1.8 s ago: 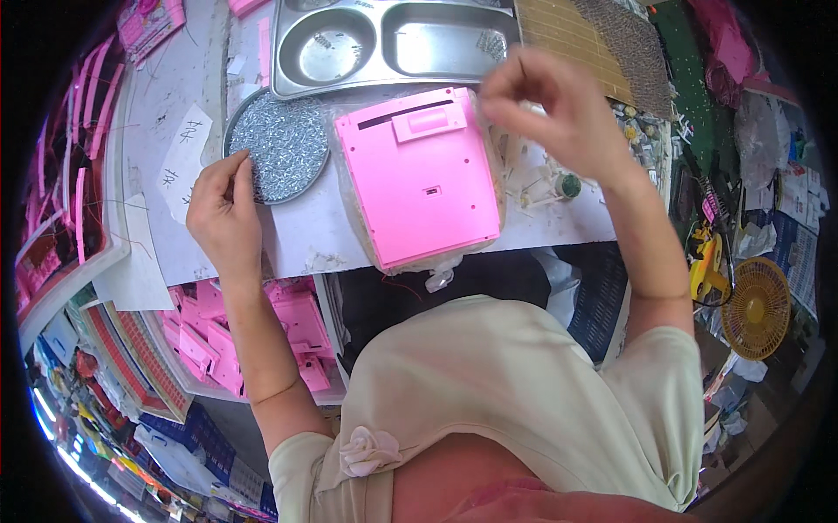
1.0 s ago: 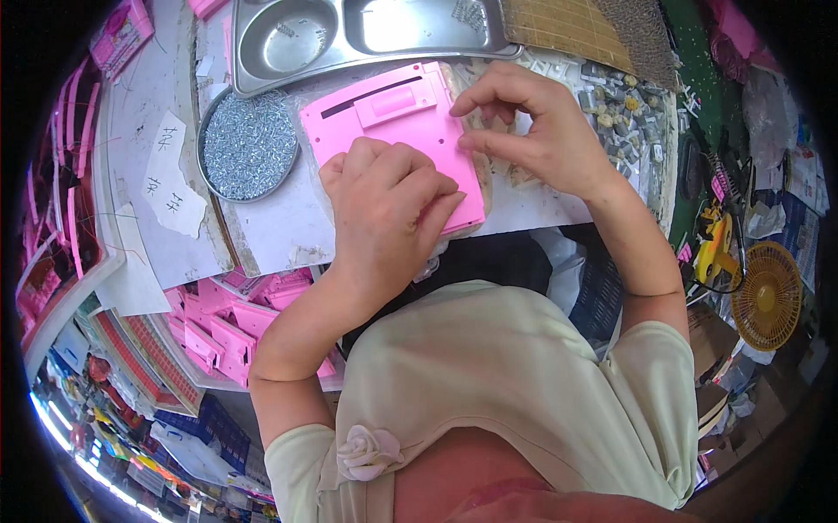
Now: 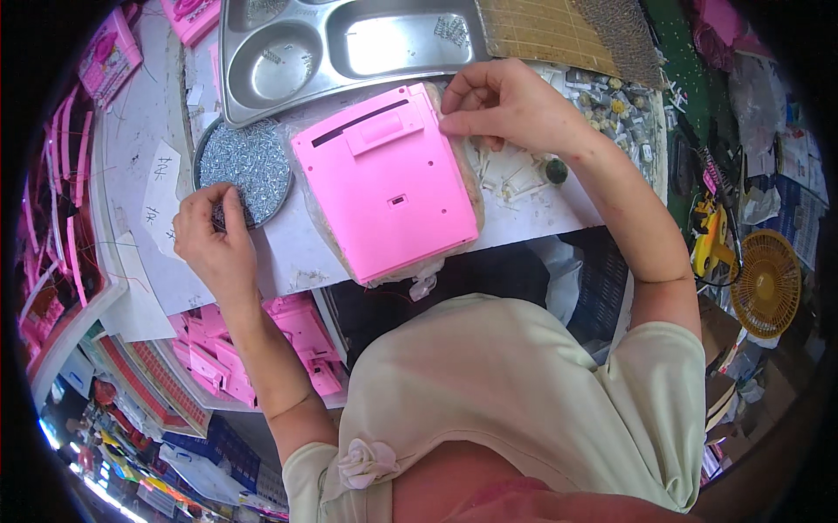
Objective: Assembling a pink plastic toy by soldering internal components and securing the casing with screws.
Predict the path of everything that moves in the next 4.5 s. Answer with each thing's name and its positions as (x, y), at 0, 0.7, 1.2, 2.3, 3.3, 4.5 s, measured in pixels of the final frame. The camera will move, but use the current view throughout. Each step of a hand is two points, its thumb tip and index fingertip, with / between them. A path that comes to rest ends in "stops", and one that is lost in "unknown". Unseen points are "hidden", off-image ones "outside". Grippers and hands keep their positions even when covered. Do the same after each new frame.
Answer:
gray electric screwdriver: hidden hidden hidden (703, 279) (559, 7) hidden
left hand: (234, 190)/(228, 189) (406, 226)/(389, 226) (403, 227)/(395, 223) (277, 181)/(259, 160) (396, 222)/(377, 229) (396, 218)/(388, 216)

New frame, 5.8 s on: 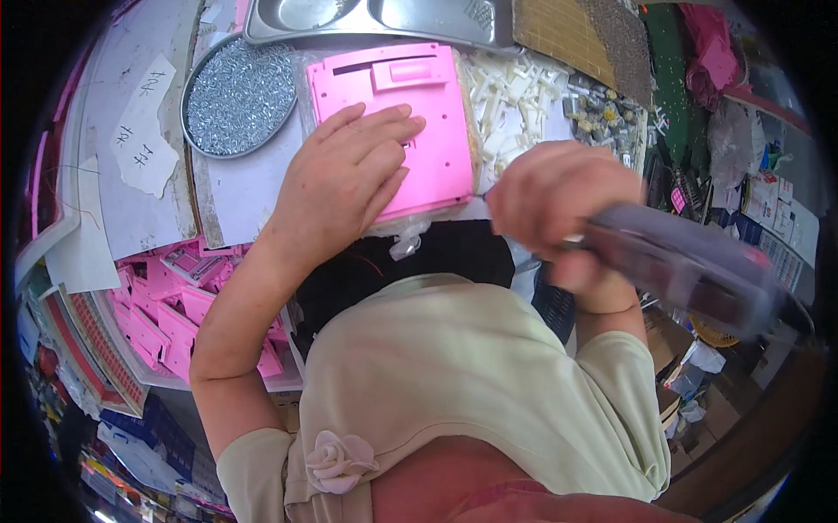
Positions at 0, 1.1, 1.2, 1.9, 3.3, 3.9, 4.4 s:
gray electric screwdriver: (661, 261) outside outside (683, 144) outside (513, 40) (445, 111)
left hand: (395, 164)/(391, 160) (400, 176)/(390, 174) (399, 176)/(390, 174) (410, 185)/(408, 168) (280, 118)/(265, 119) (348, 190)/(313, 187) (262, 195)/(259, 218)
right hand: (533, 269)/(550, 223) outside/(483, 2) outside/(476, 2) (693, 345)/(597, 192) (251, 76)/(294, 42) (748, 251)/(377, 71) (285, 234)/(310, 152)

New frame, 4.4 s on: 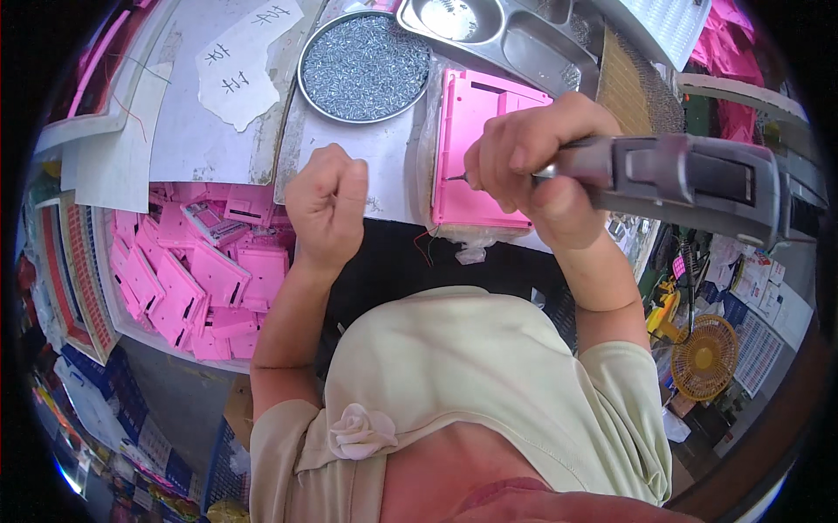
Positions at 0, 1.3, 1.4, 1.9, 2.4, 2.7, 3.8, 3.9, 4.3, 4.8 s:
gray electric screwdriver: (648, 177) (548, 57) (494, 38) (514, 14) (526, 21) (512, 60) outside outside (646, 67) (608, 123)
left hand: (366, 170)/(353, 190) (405, 172)/(383, 170) (463, 129)/(425, 129) (590, 84)/(580, 101) (605, 80)/(564, 104) (489, 113)/(432, 150) (689, 59)/(685, 65) (700, 65)/(693, 75) (695, 120)/(622, 88) (380, 182)/(367, 188)
right hand: (541, 200)/(516, 152) (416, 115)/(432, 99) (394, 112)/(403, 74) (419, 106)/(397, 66) (422, 107)/(405, 67) (407, 110)/(413, 69) outside outside (505, 60)/(501, 29) (443, 142)/(464, 127)

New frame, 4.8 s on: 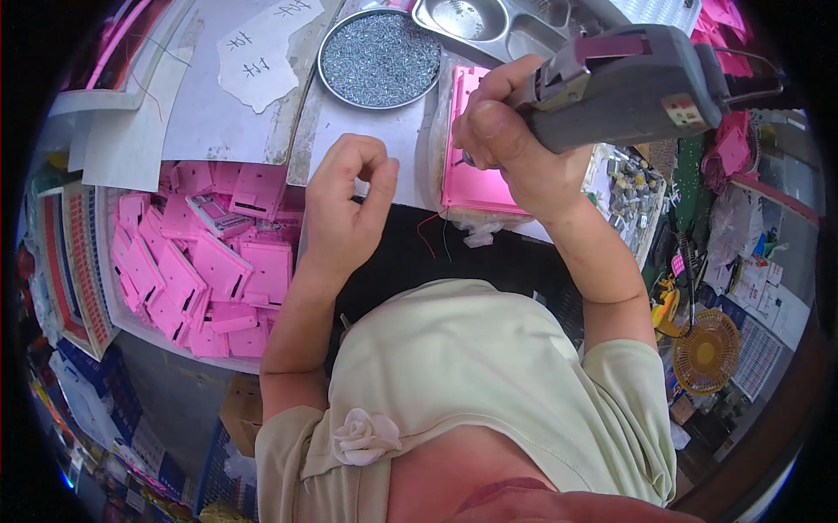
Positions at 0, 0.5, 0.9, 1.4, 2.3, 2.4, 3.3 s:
pink plastic toy casing: (482, 160) (482, 160) (482, 160) (482, 160) (482, 160) (482, 160) (388, 107)
gray electric screwdriver: (605, 94) (652, 162) (655, 199) (585, 253) (672, 149) (692, 158) (749, 212)
left hand: (395, 161)/(382, 166) (436, 184)/(436, 170) (446, 200)/(457, 177) (430, 197)/(464, 169) (502, 179)/(523, 154) (504, 177)/(524, 152) (324, 119)/(301, 101)
right hand: (462, 109)/(479, 101) (515, 174)/(505, 132) (579, 223)/(539, 165) (454, 244)/(479, 212) (578, 111)/(580, 116) (619, 126)/(613, 125) (738, 195)/(723, 171)

